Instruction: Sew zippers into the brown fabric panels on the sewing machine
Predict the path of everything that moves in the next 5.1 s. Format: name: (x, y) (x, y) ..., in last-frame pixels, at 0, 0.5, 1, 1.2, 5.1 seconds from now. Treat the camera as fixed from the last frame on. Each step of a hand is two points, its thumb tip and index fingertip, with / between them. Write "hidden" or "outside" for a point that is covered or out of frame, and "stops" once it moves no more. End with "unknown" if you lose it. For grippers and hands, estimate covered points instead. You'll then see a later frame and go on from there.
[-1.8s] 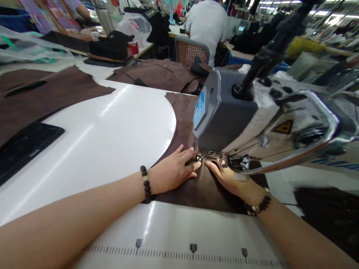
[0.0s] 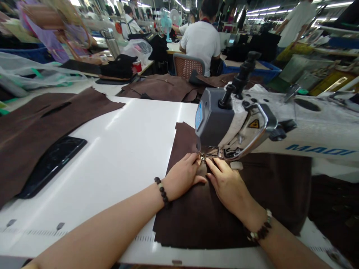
brown fabric panel: (224, 196) (223, 194) (222, 189) (223, 189) hidden
left hand: (207, 182)/(202, 163) (207, 181)/(201, 161) (207, 177)/(202, 159) (207, 177)/(201, 158) outside
right hand: (210, 172)/(205, 159) (209, 171)/(205, 159) (208, 168)/(206, 160) (209, 168)/(205, 159) (245, 192)/(234, 189)

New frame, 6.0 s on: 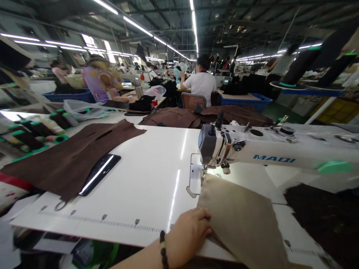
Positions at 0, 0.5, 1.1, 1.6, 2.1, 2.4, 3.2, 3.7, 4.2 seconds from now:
tan pocket lining: (239, 217) (236, 206) (234, 203) (242, 226) (233, 209) (230, 204) (227, 205) stops
left hand: (210, 229)/(212, 230) (209, 221)/(210, 225) (201, 214)/(201, 214) (208, 197)/(211, 192) (207, 180)/(204, 174) (217, 218)/(217, 213) (207, 235)/(218, 227) (205, 235)/(211, 223) (200, 229)/(211, 220)

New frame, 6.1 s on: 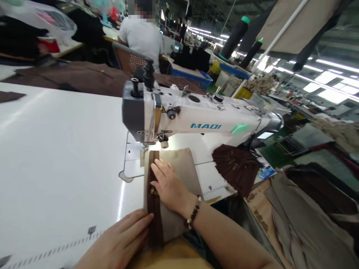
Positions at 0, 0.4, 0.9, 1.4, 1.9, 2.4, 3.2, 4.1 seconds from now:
brown zipper: (155, 196) (153, 202) (151, 204) (152, 203) (152, 202) (154, 195) (154, 191) (153, 194)
right hand: (152, 182)/(150, 165) (155, 183)/(148, 170) (154, 183)/(147, 169) (154, 183)/(148, 168) (155, 182)/(147, 168) (154, 176)/(147, 164) (154, 175)/(147, 161) (154, 173)/(148, 161)

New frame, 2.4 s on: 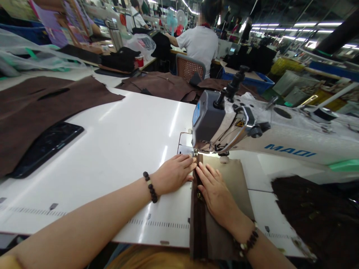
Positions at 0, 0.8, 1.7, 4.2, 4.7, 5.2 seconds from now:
brown fabric panel with slit: (42, 108) (42, 108) (42, 108) outside (25, 142) (99, 175)
left hand: (195, 178)/(198, 166) (195, 212)/(199, 204) (202, 256)/(206, 250) (25, 129)/(18, 123) unknown

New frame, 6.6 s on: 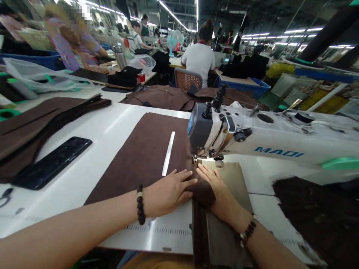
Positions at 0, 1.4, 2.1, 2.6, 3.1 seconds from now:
brown zipper: (201, 218) (201, 213) stops
brown fabric panel with slit: (150, 161) (151, 157) (149, 151) (151, 155) (153, 154)
left hand: (192, 194)/(199, 182) (184, 179)/(190, 167) (185, 179)/(193, 166) (187, 178)/(194, 166) (190, 180)/(197, 169)
right hand: (205, 192)/(196, 171) (207, 186)/(196, 170) (204, 186)/(196, 170) (201, 186)/(196, 170) (201, 186)/(196, 169)

